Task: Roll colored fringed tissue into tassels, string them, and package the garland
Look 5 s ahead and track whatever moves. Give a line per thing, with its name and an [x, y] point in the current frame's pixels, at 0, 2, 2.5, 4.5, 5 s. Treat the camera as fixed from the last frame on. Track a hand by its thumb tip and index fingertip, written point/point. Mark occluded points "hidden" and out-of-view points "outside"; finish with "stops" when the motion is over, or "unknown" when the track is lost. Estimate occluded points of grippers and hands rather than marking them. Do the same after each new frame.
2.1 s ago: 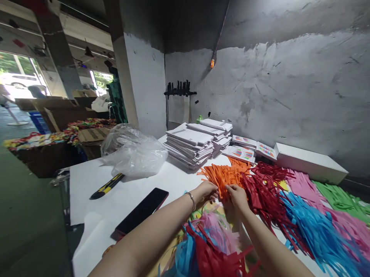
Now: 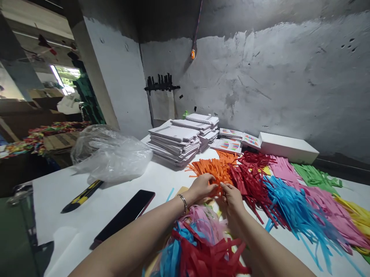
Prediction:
left hand: [218, 185]/[215, 183] [212, 183]/[211, 184] [213, 184]/[213, 183] [211, 166]/[209, 162] unknown

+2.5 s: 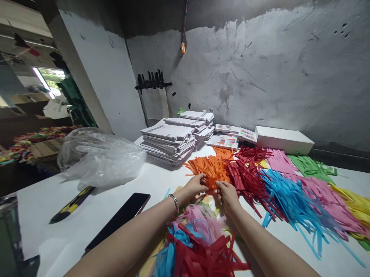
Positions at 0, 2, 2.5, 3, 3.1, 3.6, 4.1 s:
left hand: [210, 182]/[210, 181] [207, 164]/[205, 160] unknown

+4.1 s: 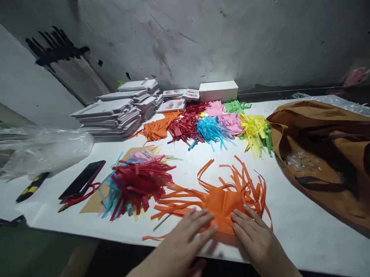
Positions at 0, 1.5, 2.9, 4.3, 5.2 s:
orange fringed tissue piece: [223, 206] [226, 214] [227, 218] [223, 213] [225, 208]
left hand: [191, 251]/[216, 226] [215, 230]/[222, 231] [218, 241]/[228, 228] [215, 213]/[218, 217] [211, 205]/[208, 213]
right hand: [243, 231]/[229, 227] [241, 231]/[231, 224] [250, 235]/[237, 228] [234, 217]/[225, 208] [239, 201]/[242, 210]

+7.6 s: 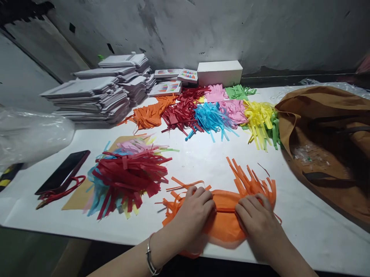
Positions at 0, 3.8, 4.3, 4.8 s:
orange fringed tissue piece: [225, 209] hidden [300, 204] [290, 201]

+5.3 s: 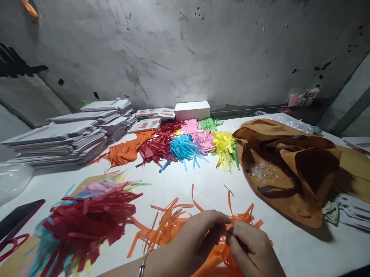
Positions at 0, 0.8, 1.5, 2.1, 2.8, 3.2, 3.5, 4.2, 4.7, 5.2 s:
orange fringed tissue piece: [228, 227] [215, 224] [124, 180] stops
orange fringed tissue piece: [215, 263] [215, 263] [196, 252] [195, 255] [196, 247] [189, 246] [194, 251] [193, 253] [187, 258] [193, 258]
left hand: [219, 229]/[227, 229] [202, 218]/[206, 228] [86, 198]/[85, 184] [163, 246]/[164, 222] [176, 235]/[174, 246] [156, 231]/[162, 233] [180, 263]/[183, 259] [173, 239]/[170, 252] [175, 254]/[180, 262] [166, 254]/[168, 264]
right hand: [231, 235]/[232, 252] [221, 235]/[214, 236] [209, 272]/[197, 265] outside/[197, 275] [206, 235]/[206, 229] [200, 255]/[193, 254] [195, 266]/[187, 263] [201, 240]/[200, 242] [189, 253]/[185, 263] [209, 244]/[208, 252]

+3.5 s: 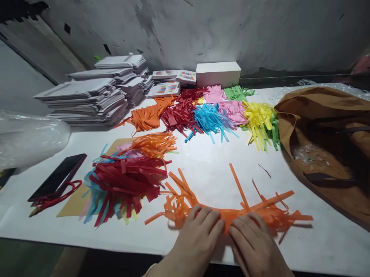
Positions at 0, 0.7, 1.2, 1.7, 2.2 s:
orange fringed tissue piece: [227, 218] [224, 218] [219, 221] [224, 222] [219, 221]
left hand: [219, 229]/[222, 226] [205, 205]/[203, 214] [212, 220]/[217, 226] [203, 217]/[206, 226] [211, 222]/[215, 228]
right hand: [236, 235]/[226, 230] [239, 213]/[236, 213] [228, 223]/[223, 229] [248, 218]/[244, 223] [229, 222]/[223, 228]

